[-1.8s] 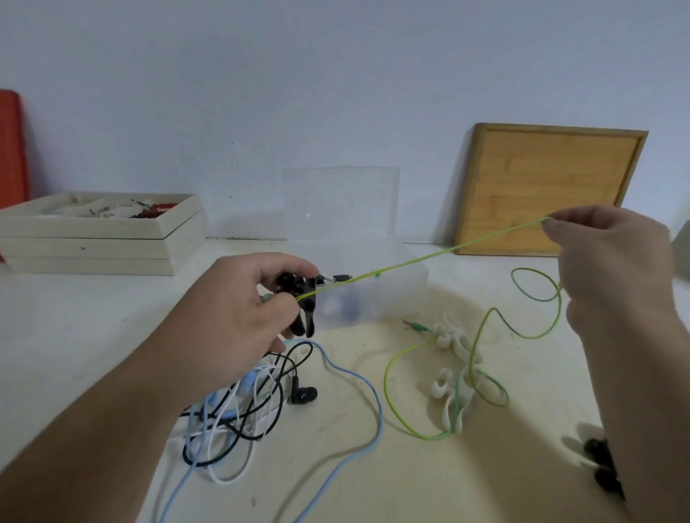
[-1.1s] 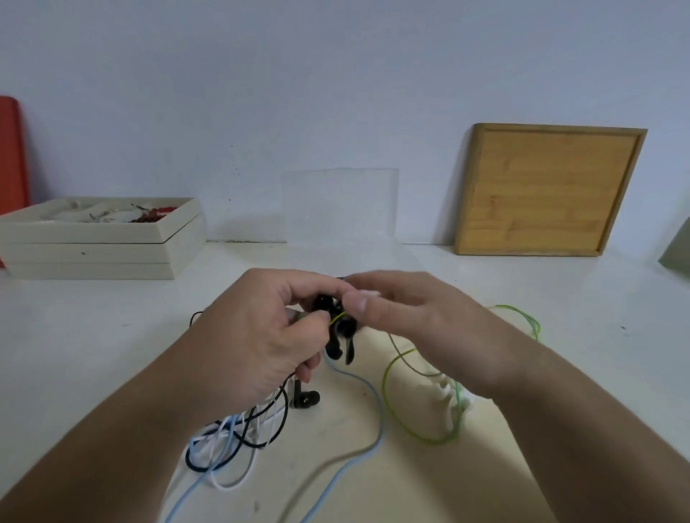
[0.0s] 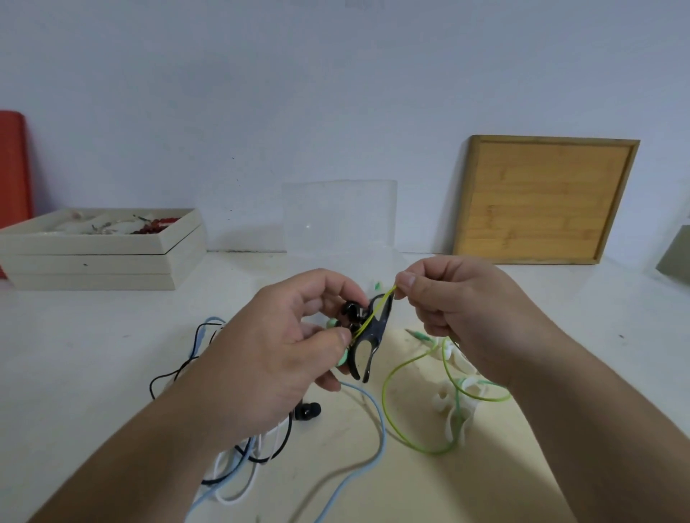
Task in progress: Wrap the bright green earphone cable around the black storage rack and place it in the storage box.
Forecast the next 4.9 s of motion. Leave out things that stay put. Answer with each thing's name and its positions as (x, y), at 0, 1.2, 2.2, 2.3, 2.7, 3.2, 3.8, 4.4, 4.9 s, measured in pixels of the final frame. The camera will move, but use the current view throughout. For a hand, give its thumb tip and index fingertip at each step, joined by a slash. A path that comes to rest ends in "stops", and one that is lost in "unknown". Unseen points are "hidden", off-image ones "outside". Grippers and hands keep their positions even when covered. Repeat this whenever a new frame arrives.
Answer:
black cable storage rack: (368, 332) (348, 302) (356, 283) (334, 278) (328, 284) (375, 319) (320, 280) (379, 321) (343, 273)
bright green earphone cable: (426, 340) (412, 356) (392, 372) (387, 378) (392, 368) (422, 351) (381, 381) (429, 357) (394, 387)
left hand: (343, 337)/(376, 313) (329, 311)/(352, 289) (337, 300)/(352, 271) (317, 290)/(328, 262) (311, 294)/(330, 270) (346, 322)/(380, 302) (311, 293)/(313, 264) (358, 329)/(387, 301) (329, 292)/(336, 263)
right hand: (397, 279)/(399, 304) (381, 294)/(375, 326) (354, 309)/(360, 349) (350, 315)/(351, 359) (356, 311)/(364, 351) (403, 257)/(406, 284) (343, 327)/(348, 370) (417, 246)/(413, 272) (351, 323)/(349, 363)

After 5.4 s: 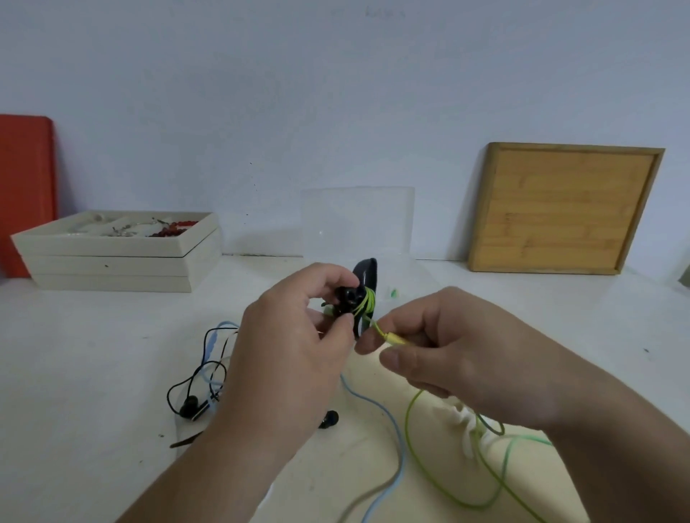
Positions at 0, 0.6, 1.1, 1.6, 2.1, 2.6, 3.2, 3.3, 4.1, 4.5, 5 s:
black cable storage rack: (361, 299) (392, 330) (411, 326) (375, 286) (350, 287) (341, 283) (373, 307) (369, 306) (399, 325) (357, 287) (355, 291)
bright green earphone cable: (416, 395) (444, 373) (442, 371) (418, 396) (401, 386) (415, 365) (472, 323) (479, 320) (432, 337) (364, 348) (363, 349)
left hand: (349, 316)/(366, 291) (369, 334)/(399, 309) (392, 341)/(416, 312) (357, 300)/(368, 270) (341, 300)/(351, 273) (332, 295)/(342, 268) (347, 327)/(382, 299) (341, 326)/(379, 301) (378, 330)/(405, 307) (338, 299)/(355, 270) (343, 296)/(357, 279)
right hand: (378, 347)/(364, 356) (414, 279)/(422, 284) (423, 283)/(436, 301) (385, 306)/(373, 349) (365, 346)/(368, 372) (389, 329)/(396, 350) (433, 304)/(438, 329) (445, 303)/(456, 319) (440, 286)/(431, 297) (369, 377)/(345, 373) (366, 389)/(352, 401)

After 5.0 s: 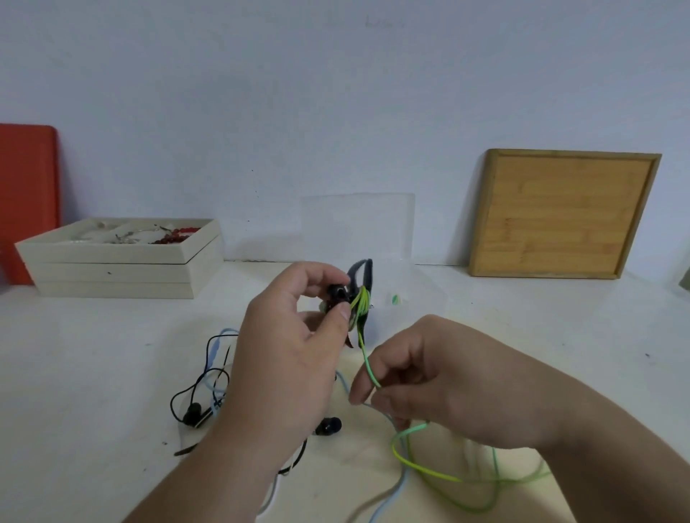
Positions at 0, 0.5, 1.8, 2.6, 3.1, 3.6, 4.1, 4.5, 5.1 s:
black cable storage rack: (357, 299) (382, 319) (419, 367) (337, 287) (393, 329) (365, 291) (337, 292) (380, 330) (386, 315)
bright green earphone cable: (365, 356) (436, 344) (433, 364) (346, 294) (403, 328) (370, 293) (345, 301) (384, 339) (391, 315)
left hand: (345, 303)/(359, 286) (359, 329)/(399, 309) (397, 365)/(433, 356) (326, 293)/(327, 271) (374, 333)/(400, 315) (359, 296)/(358, 274) (324, 295)/(335, 275) (366, 333)/(390, 318) (379, 315)/(387, 298)
right hand: (369, 396)/(355, 408) (455, 381)/(438, 381) (465, 268)/(444, 267) (354, 350)/(371, 387) (421, 272)/(428, 296) (375, 331)/(374, 363) (379, 371)/(368, 388) (426, 306)/(437, 322) (407, 329)/(404, 349)

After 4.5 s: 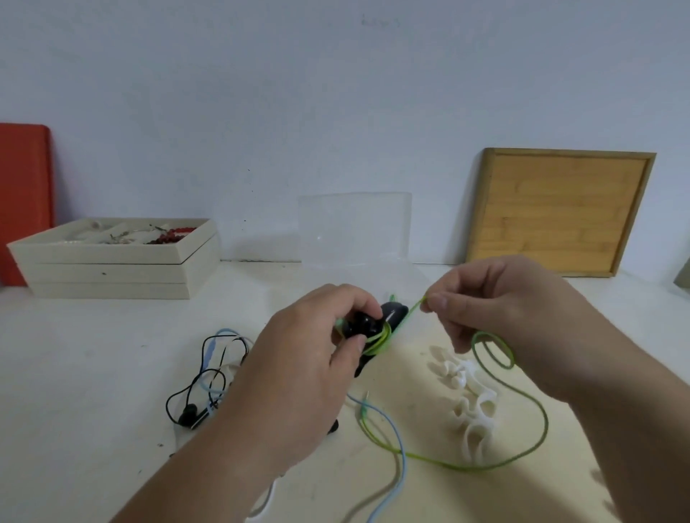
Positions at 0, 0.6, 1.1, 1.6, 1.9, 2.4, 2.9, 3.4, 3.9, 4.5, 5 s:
black cable storage rack: (376, 329) (383, 314) (358, 285) (265, 270) (259, 274) (331, 270) (319, 268) (304, 274) (328, 260) (329, 282) (338, 285)
bright green earphone cable: (381, 339) (388, 315) (357, 281) (269, 275) (259, 276) (330, 271) (322, 268) (310, 277) (326, 260) (334, 284) (343, 287)
left hand: (363, 332)/(387, 317) (375, 314)/(383, 297) (347, 295)/(358, 268) (257, 278)/(259, 264) (252, 281)/(250, 268) (315, 279)/(324, 257) (314, 277)/(305, 260) (296, 280)/(295, 265) (315, 278)/(322, 250) (325, 287)/(316, 270) (329, 291)/(331, 271)
right hand: (423, 305)/(433, 321) (403, 328)/(400, 348) (381, 373)/(372, 369) (493, 306)/(433, 281) (518, 271)/(502, 253) (402, 282)/(382, 281) (388, 313)/(403, 314) (399, 338)/(360, 303) (478, 274)/(470, 258) (363, 340)/(353, 369) (374, 315)/(374, 341)

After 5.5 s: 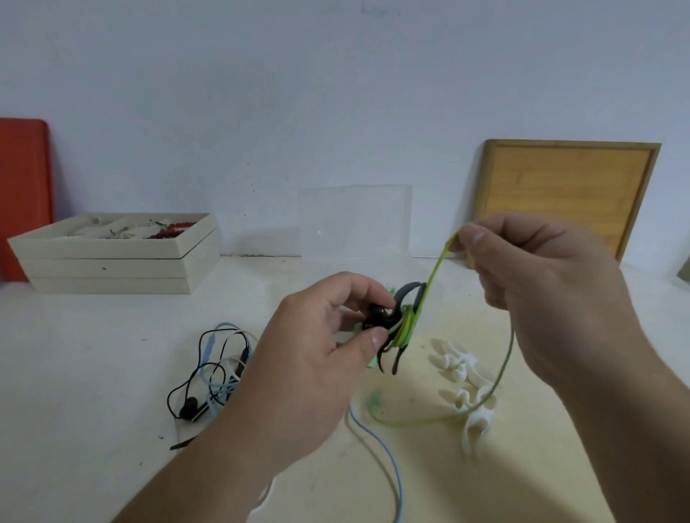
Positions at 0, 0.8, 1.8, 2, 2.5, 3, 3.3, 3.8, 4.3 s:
black cable storage rack: (399, 324) (404, 315) (355, 296) (373, 315) (409, 325) (359, 280) (345, 286) (371, 315) (407, 325)
bright green earphone cable: (406, 326) (412, 315) (362, 296) (378, 322) (417, 326) (363, 279) (349, 286) (376, 317) (413, 325)
left hand: (380, 333)/(404, 313) (388, 328)/(403, 304) (349, 303)/(356, 285) (367, 324)/(382, 306) (391, 337)/(410, 314) (361, 293)/(351, 266) (334, 289)/(341, 266) (365, 318)/(380, 304) (385, 336)/(404, 313)
right hand: (471, 229)/(450, 247) (415, 282)/(412, 306) (371, 336)/(379, 371) (382, 311)/(395, 344) (427, 254)/(428, 288) (370, 326)/(378, 377) (364, 349)/(374, 382) (385, 305)/(391, 342) (416, 265)/(433, 306)

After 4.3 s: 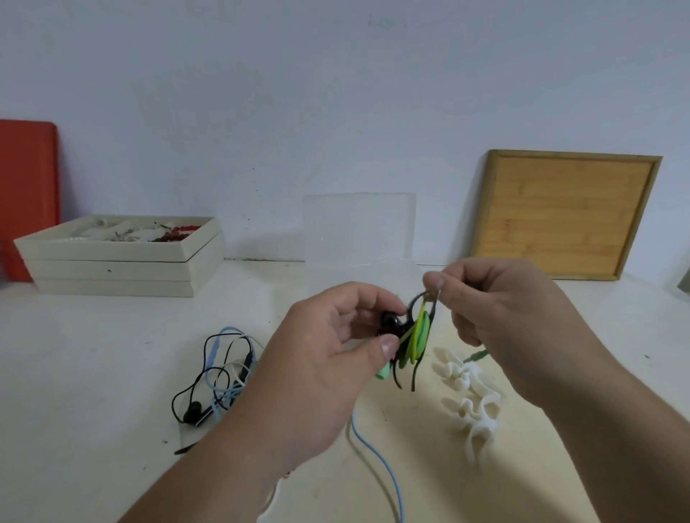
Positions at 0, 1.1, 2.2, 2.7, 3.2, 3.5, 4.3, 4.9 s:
black cable storage rack: (413, 333) (363, 311) (389, 358) (360, 309) (370, 296) (371, 298) (378, 311) (377, 341)
bright green earphone cable: (418, 333) (374, 324) (376, 364) (353, 318) (360, 312) (370, 320) (369, 326) (358, 346)
left hand: (391, 344)/(410, 322) (361, 323)/(384, 298) (409, 368)/(398, 311) (394, 322)/(366, 309) (390, 317)/(372, 294) (375, 309)/(369, 297) (365, 323)/(360, 286) (401, 358)/(389, 323)
right hand: (423, 274)/(438, 315) (390, 306)/(404, 345) (362, 316)/(378, 339) (379, 312)/(378, 317) (378, 308)/(383, 322) (380, 308)/(387, 317) (389, 321)/(390, 322) (389, 352)/(395, 354)

